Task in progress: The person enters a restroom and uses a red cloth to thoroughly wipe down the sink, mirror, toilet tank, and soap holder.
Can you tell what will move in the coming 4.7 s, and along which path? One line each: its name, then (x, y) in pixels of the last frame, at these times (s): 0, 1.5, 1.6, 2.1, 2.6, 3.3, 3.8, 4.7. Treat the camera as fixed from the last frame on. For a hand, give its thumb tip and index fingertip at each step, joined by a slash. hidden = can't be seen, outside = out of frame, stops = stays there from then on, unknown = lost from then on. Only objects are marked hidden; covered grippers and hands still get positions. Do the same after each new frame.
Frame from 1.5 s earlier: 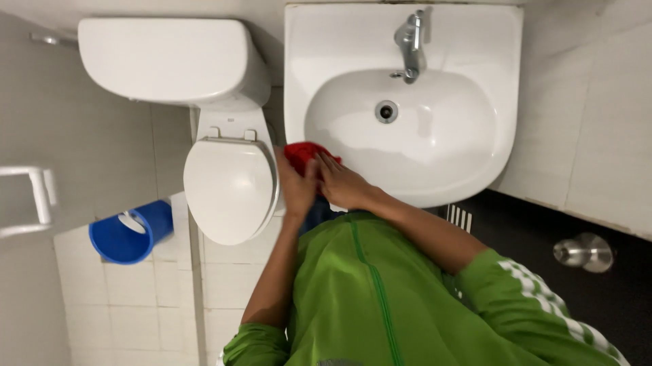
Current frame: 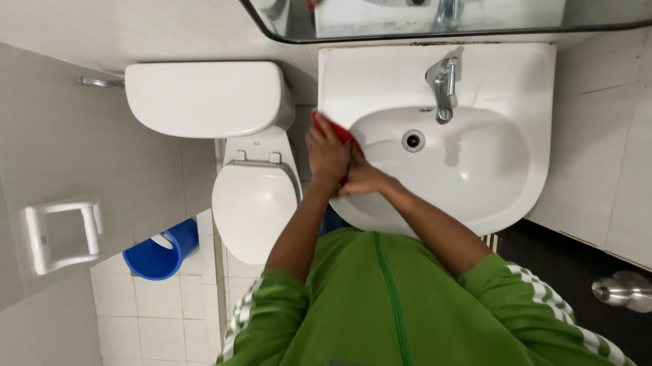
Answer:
red cloth: (337, 130) (342, 129) (337, 131) (340, 139) (340, 172) (352, 170) (415, 189) (475, 183)
left hand: (349, 140)/(318, 116) (351, 138)/(313, 119) (349, 146)/(314, 124) (350, 147)/(324, 127) (348, 178)/(326, 157) (357, 177)/(344, 150) (415, 208)/(404, 183) (505, 233)/(469, 198)
right hand: (335, 197)/(330, 161) (348, 168)/(347, 142) (351, 175)/(344, 155) (353, 180)/(351, 152) (354, 183)/(353, 174) (360, 190)/(365, 181) (416, 198)/(425, 196) (463, 192)/(474, 188)

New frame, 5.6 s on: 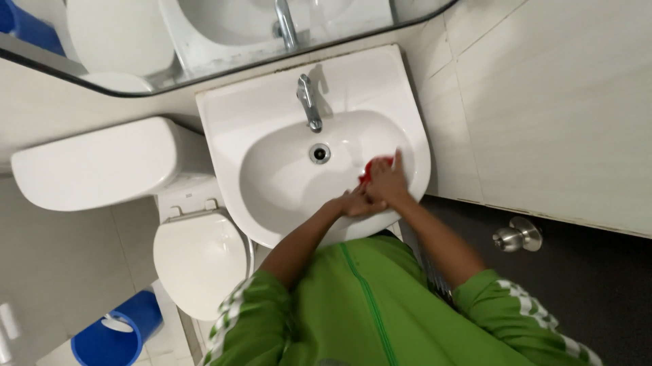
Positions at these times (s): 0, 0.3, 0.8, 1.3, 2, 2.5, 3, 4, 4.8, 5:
red cloth: (375, 168) (342, 199) (329, 162) (328, 154) (322, 165) (323, 161) (324, 158) (325, 153) (322, 156) (317, 151)
chrome faucet lever: (308, 93) (308, 93) (311, 92) (323, 81) (323, 81) (323, 81) (323, 81) (323, 81) (303, 90) (305, 91)
left hand: (396, 205)/(387, 193) (343, 196)/(340, 199) (327, 151)/(322, 149) (320, 131)/(329, 135) (316, 130)/(317, 137) (317, 133)/(322, 139) (317, 134)/(316, 136) (316, 134)/(321, 136) (310, 131)/(318, 138) (305, 132)/(315, 143)
right hand: (368, 184)/(372, 170) (337, 185)/(336, 192) (314, 92)/(310, 77) (338, 122)/(338, 119) (318, 125)/(319, 121) (319, 130)/(321, 126) (321, 143)/(324, 139) (328, 142)/(328, 138) (310, 111)/(309, 91) (317, 118)/(318, 104)

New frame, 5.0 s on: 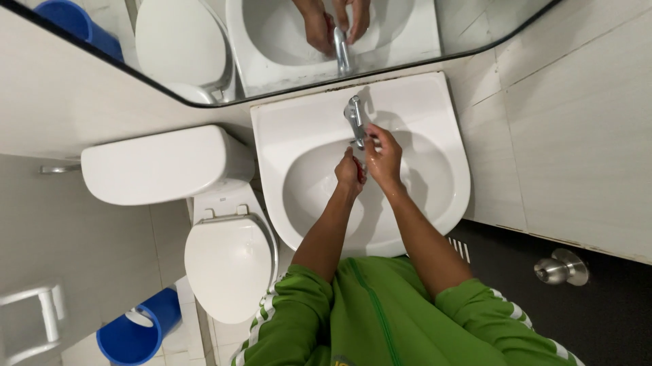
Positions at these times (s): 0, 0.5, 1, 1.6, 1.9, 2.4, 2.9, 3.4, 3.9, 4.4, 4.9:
red cloth: (360, 169) (355, 187) (350, 186) (374, 169) (437, 146) (387, 146) (310, 162) (298, 178) (283, 205) (280, 153) (277, 228)
left hand: (350, 150)/(358, 161) (342, 169)/(353, 173) (341, 171)/(352, 177) (355, 176)/(354, 163) (345, 166)/(345, 165) (335, 171)/(337, 172) (324, 187)/(330, 186) (314, 204)/(323, 203) (309, 230)/(317, 234) (267, 233)/(279, 232) (258, 217)/(268, 218)
right hand: (365, 138)/(367, 125) (358, 164)/(360, 158) (352, 176)/(354, 172) (381, 160)/(384, 156) (431, 149)/(442, 145) (369, 147)/(374, 144) (309, 176)/(306, 171) (298, 177)/(302, 166) (287, 202)/(284, 194) (281, 163)/(270, 156) (281, 226)/(272, 221)

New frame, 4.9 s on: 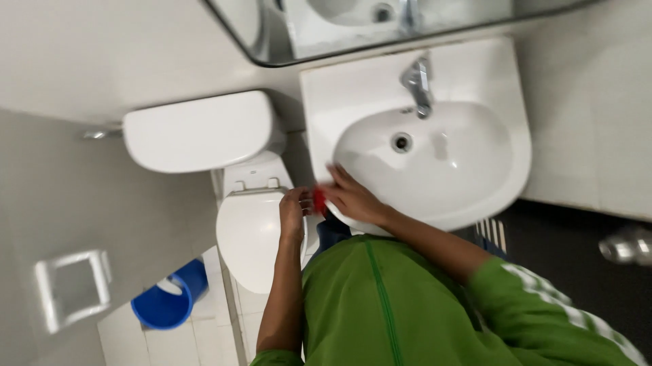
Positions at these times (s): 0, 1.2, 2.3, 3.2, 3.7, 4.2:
red cloth: (320, 200) (360, 203) (413, 189) (428, 198) (436, 203) (403, 175)
left hand: (300, 189)/(308, 190) (355, 182)/(359, 185) (352, 190)/(357, 190) (359, 175)/(363, 178) (357, 173)/(361, 175) (386, 185)/(385, 178)
right hand: (324, 198)/(315, 193) (380, 222)/(367, 210) (399, 210)/(408, 191) (368, 220)/(356, 214) (441, 220)/(441, 217) (412, 190)/(409, 162)

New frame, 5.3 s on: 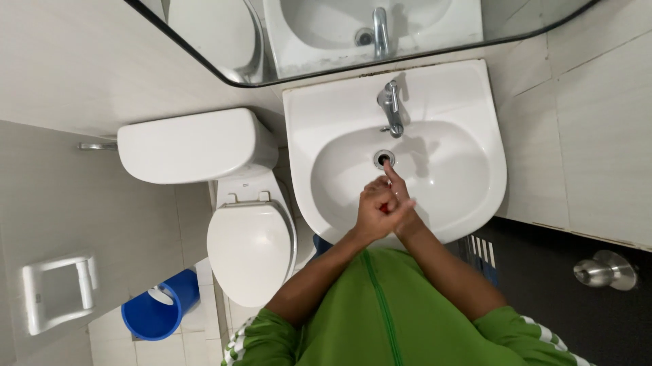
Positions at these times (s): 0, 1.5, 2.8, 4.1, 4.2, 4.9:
red cloth: (385, 207) (337, 214) (221, 245) (155, 139) (153, 143) (190, 130)
left hand: (412, 206)/(396, 207) (348, 216)/(332, 210) (169, 271)/(181, 268) (173, 141)/(161, 128) (174, 148)/(160, 136) (202, 137)/(188, 118)
right hand: (386, 163)/(387, 184) (352, 208)/(347, 202) (244, 206)/(251, 198) (176, 147)/(172, 134) (177, 153)/(170, 140) (211, 148)/(195, 125)

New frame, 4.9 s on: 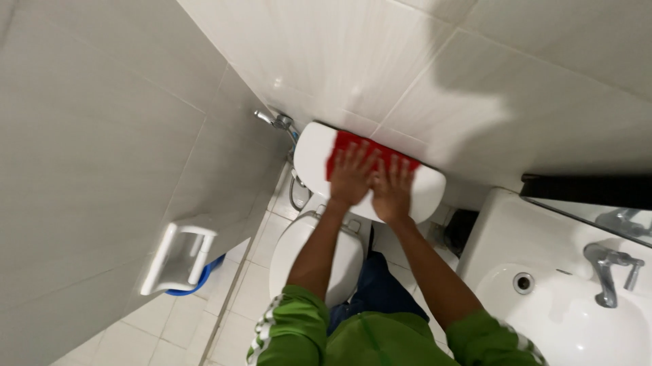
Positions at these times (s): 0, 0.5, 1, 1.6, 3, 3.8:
red cloth: (369, 159) (336, 180) (378, 161) (329, 149) (347, 175) (314, 136)
left hand: (377, 173)/(378, 150) (357, 205)/(344, 180) (390, 175)/(391, 154) (339, 168)/(323, 144) (355, 190)/(341, 170) (310, 152)/(297, 133)
right hand: (374, 184)/(379, 159) (350, 212)/(346, 189) (389, 186)/(390, 164) (339, 179)/(336, 154) (358, 200)/(351, 177) (315, 163)/(306, 143)

